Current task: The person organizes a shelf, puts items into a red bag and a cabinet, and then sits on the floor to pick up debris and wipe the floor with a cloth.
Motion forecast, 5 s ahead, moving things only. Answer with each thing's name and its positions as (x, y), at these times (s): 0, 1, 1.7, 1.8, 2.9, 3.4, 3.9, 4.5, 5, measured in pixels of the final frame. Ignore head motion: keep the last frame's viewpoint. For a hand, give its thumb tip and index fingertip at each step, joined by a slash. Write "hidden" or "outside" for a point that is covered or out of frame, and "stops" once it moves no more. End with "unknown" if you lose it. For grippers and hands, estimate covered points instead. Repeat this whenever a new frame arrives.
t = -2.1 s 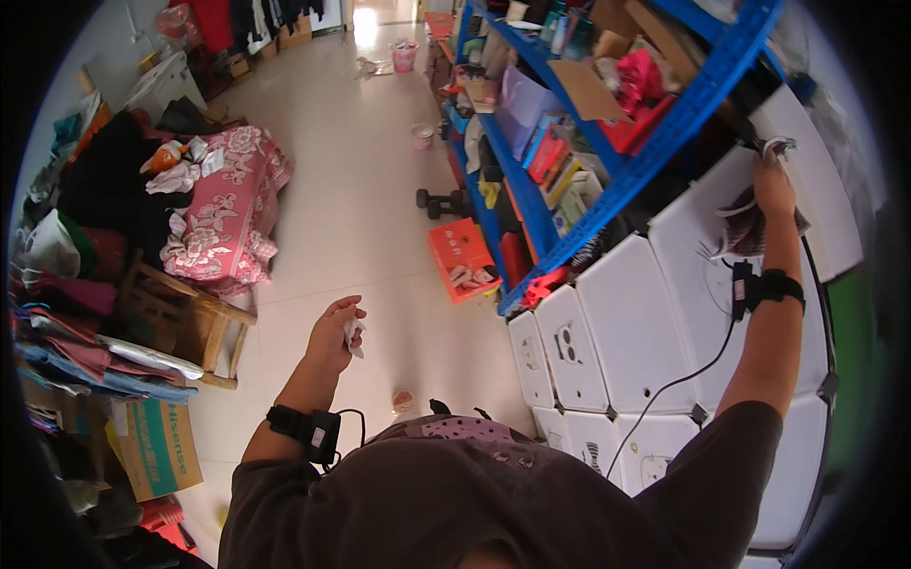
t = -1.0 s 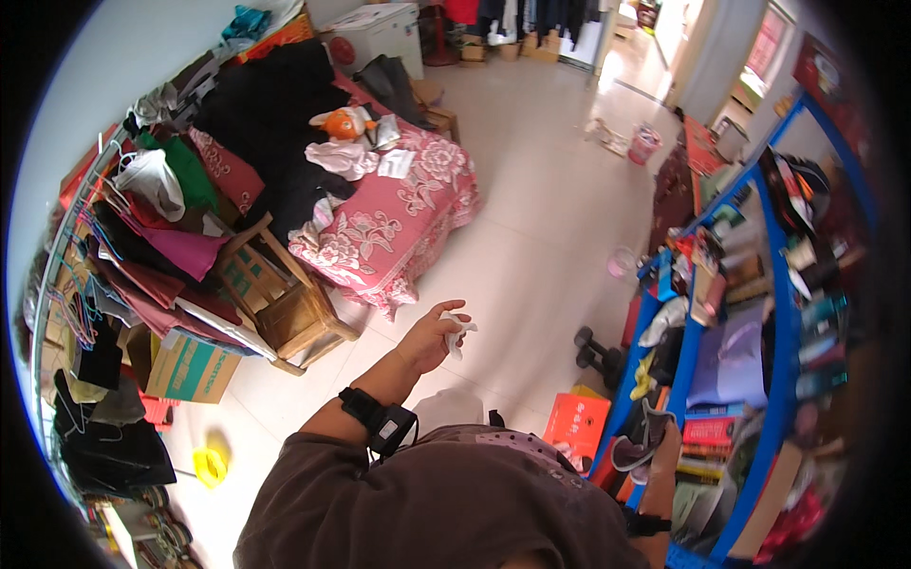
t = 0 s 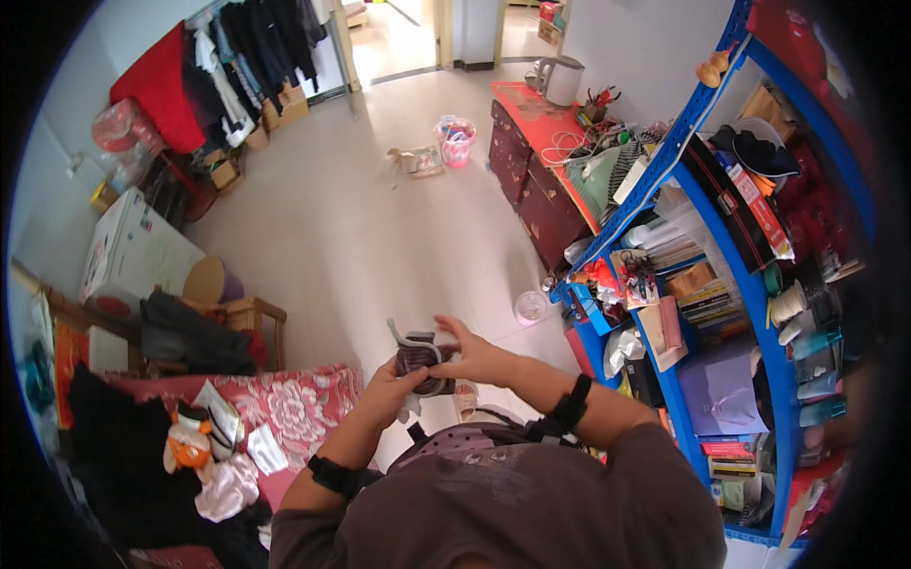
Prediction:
purple-grey cleaning cloth: (423, 361) (317, 174) (308, 132) (311, 125) (362, 132) (375, 162) (397, 160) (419, 125) (440, 124)
small crumpled white tissue: (408, 408) (304, 184) (296, 136) (299, 129) hidden hidden hidden (412, 131) (437, 132)
large crumpled white paper: (400, 161) (400, 161) (400, 161) (400, 161) (400, 161) (400, 162) (405, 152) (467, 146) (460, 130)
left hand: (423, 368)/(428, 353) (313, 172)/(313, 177) (303, 128)/(304, 133) (307, 121)/(309, 126) (361, 131)/(360, 134) (376, 162)/(375, 164) (395, 157)/(398, 160) (415, 124)/(421, 125) (439, 123)/(445, 124)
right hand: (432, 370)/(433, 331) (485, 84)/(488, 87) (464, 85)/(465, 89) (456, 99)/(457, 104) (422, 132)/(430, 141) (410, 157)/(429, 161) (404, 154)/(411, 156) (470, 157)/(475, 154) (457, 147)/(467, 134)

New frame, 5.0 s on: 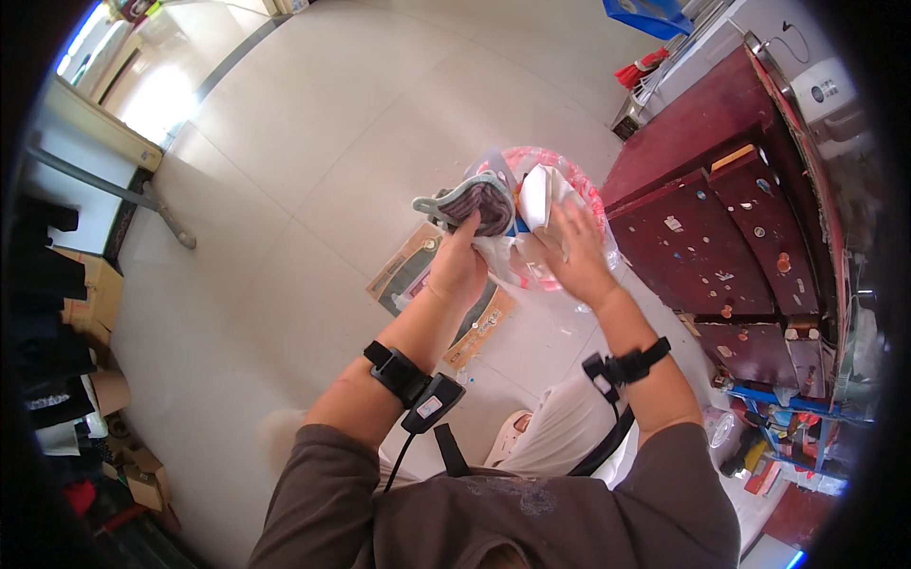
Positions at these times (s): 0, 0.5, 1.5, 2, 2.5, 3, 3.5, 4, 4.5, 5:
purple-grey cleaning cloth: (473, 206) (342, 232) (324, 324) (333, 330) (383, 314) (385, 293) (340, 317) (328, 316) (393, 328) (351, 310)
small crumpled white tissue: (491, 253) (516, 247) (566, 234) stops
green and brown cross-stitch packaging card: (441, 294) (441, 294) (439, 300) (415, 301) (393, 236) (352, 236) (421, 244) (415, 259) (426, 273) (397, 262)
clear plastic wrapper: hidden hidden hidden hidden hidden hidden hidden (532, 217) (454, 297) (492, 275)
left hand: (473, 211)/(484, 196) (335, 224)/(340, 215) (315, 288)/(315, 269) (336, 301)/(331, 269) (385, 321)/(396, 282) (408, 307)/(388, 275) (362, 294)/(353, 289) (334, 274)/(336, 282) (409, 290)/(404, 284) (355, 273)/(355, 276)
right hand: (545, 250)/(565, 202) (546, 213)/(542, 210) (479, 316)/(500, 279) (480, 292)/(474, 284) (440, 235)/(424, 232) (387, 278)/(383, 241) (489, 176)/(486, 179) (522, 189)/(503, 188) (433, 215)/(428, 220) (475, 193)/(475, 189)

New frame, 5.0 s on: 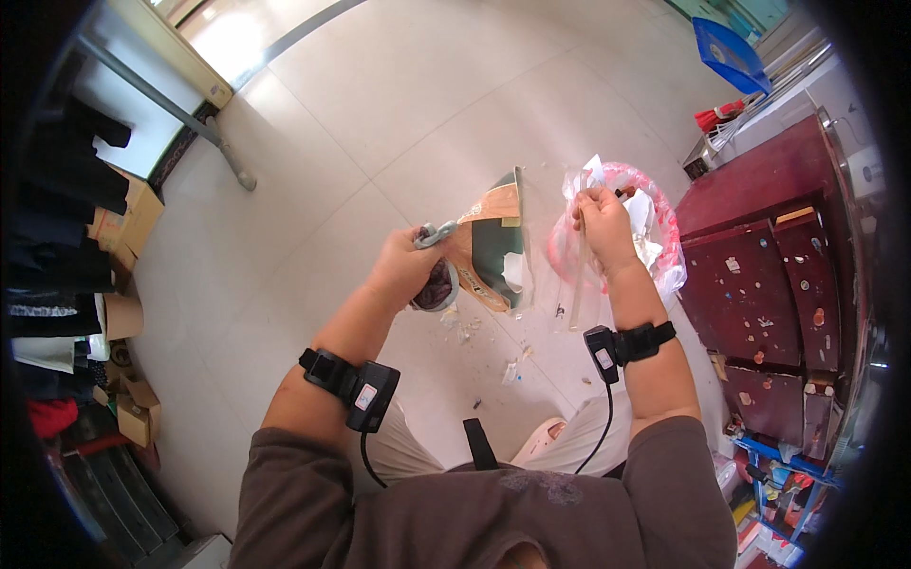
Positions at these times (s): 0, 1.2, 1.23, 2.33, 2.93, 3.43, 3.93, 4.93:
purple-grey cleaning cloth: (436, 282) (418, 273) (421, 275) (446, 284) (452, 281) (458, 259) (363, 227) outside
green and brown cross-stitch packaging card: (488, 245) (514, 214) (516, 214) (518, 195) (537, 220) (566, 208) (513, 155) (850, 267)
clear plastic wrapper: (575, 277) hidden hidden hidden hidden hidden (474, 256) (474, 256)
left hand: (450, 244)/(447, 248) (413, 223)/(410, 232) (413, 224)/(410, 232) (467, 237)/(480, 229) (467, 235)/(478, 230) (491, 249)/(460, 191) (348, 180)/(347, 196) outside
right hand: (577, 196)/(575, 193) (616, 206)/(602, 210) (620, 206)/(606, 209) (559, 304)/(554, 268) (602, 209)/(602, 211) (607, 171)/(613, 189) (627, 186)/(620, 184) unknown

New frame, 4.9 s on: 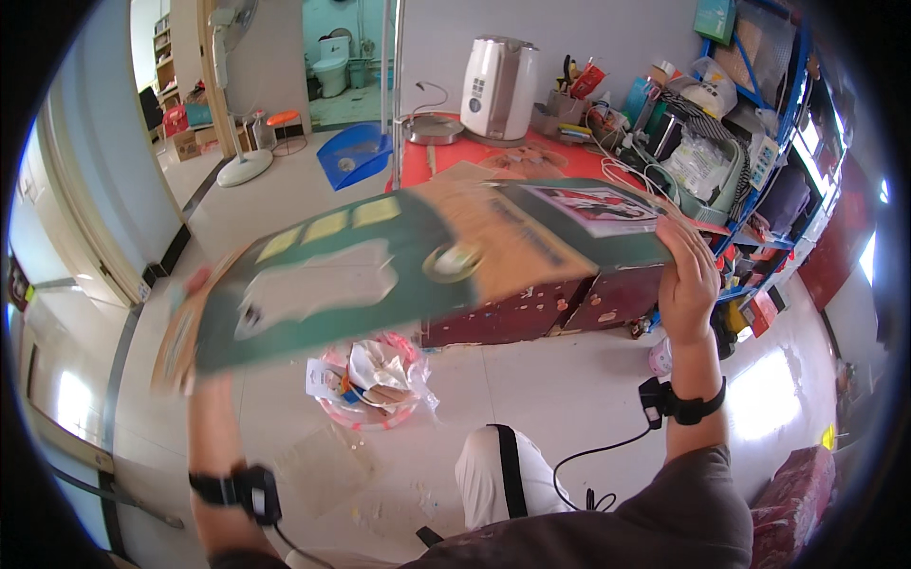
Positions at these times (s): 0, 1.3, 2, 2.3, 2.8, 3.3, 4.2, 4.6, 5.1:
purple-grey cleaning cloth: (182, 296) (371, 206) (373, 225) (385, 228) (424, 261) (368, 419) (363, 442) (374, 430) (386, 401)
green and brown cross-stitch packaging card: (441, 253) (564, 184) (560, 186) (564, 185) (557, 183) (555, 184) (564, 181) (560, 182) (566, 215)
left hand: (206, 289)/(203, 272) (440, 195)/(436, 191) (430, 218)/(440, 183) (444, 220)/(458, 186) (427, 245)/(428, 214) (368, 388)/(359, 376) (358, 411)/(353, 403) (371, 402)/(364, 394) (389, 370)/(382, 362)
right hand: (671, 252)/(660, 230) (662, 225)/(653, 217) (651, 243)/(658, 211) (644, 243)/(657, 214) (628, 240)/(648, 197) (579, 233)/(591, 200) (587, 225)/(601, 190) (598, 213)/(600, 203) (624, 222)/(612, 201)

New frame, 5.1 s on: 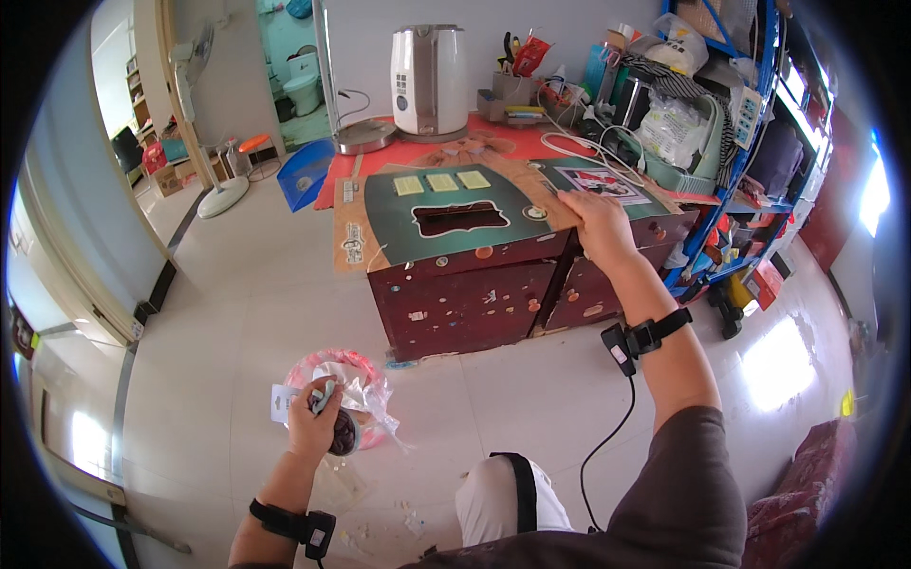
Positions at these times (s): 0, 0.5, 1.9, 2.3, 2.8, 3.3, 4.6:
purple-grey cleaning cloth: (339, 425) (344, 407) (395, 218) stops
green and brown cross-stitch packaging card: (512, 208) (516, 207) (581, 316) (579, 312) (589, 311) (579, 309) hidden
red cardboard mat with teddy bear print: (501, 147) (501, 147) (515, 155) stops
left hand: (338, 393)/(334, 386) (354, 372)/(349, 363) (404, 175)/(361, 131) (405, 174)/(364, 129) stops
right hand: (584, 205)/(565, 183) (644, 198)/(632, 149) (588, 420)/(585, 402) (588, 422)/(583, 403) (605, 427)/(606, 407) (591, 416)/(589, 399) unknown

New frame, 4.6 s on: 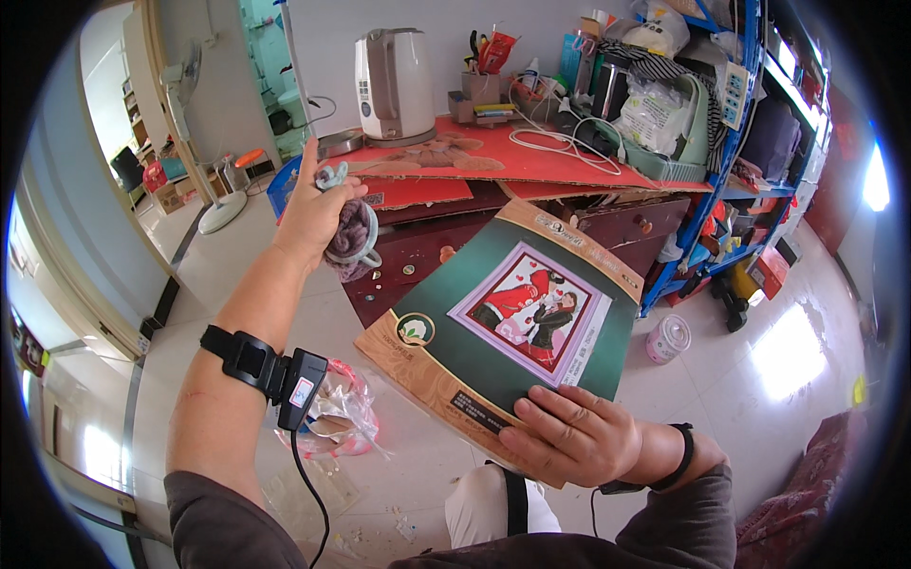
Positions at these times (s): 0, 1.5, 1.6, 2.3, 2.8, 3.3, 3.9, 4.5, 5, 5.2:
purple-grey cleaning cloth: (350, 229) (378, 270) (400, 298) (489, 387) (324, 315) (340, 357) (386, 392) (354, 355) (310, 262) (312, 258)
green and brown cross-stitch packaging card: hidden (544, 274) (533, 283) (509, 273) (457, 263) (454, 281) (478, 303) (454, 279) (408, 227) (403, 225)
red cardboard mat with teddy bear print: (484, 155) (471, 166) (460, 168) (460, 168) (460, 168) (460, 168) (457, 168) (443, 151) (461, 164) (484, 164)
left hand: (350, 185)/(316, 144) (372, 228)/(348, 198) (397, 264)/(380, 247) (468, 341)/(482, 348) (328, 262)/(327, 251) (348, 314)/(347, 299) (397, 343)/(396, 344) (365, 304)/(362, 301) (294, 209)/(297, 210) (293, 205)/(297, 207)

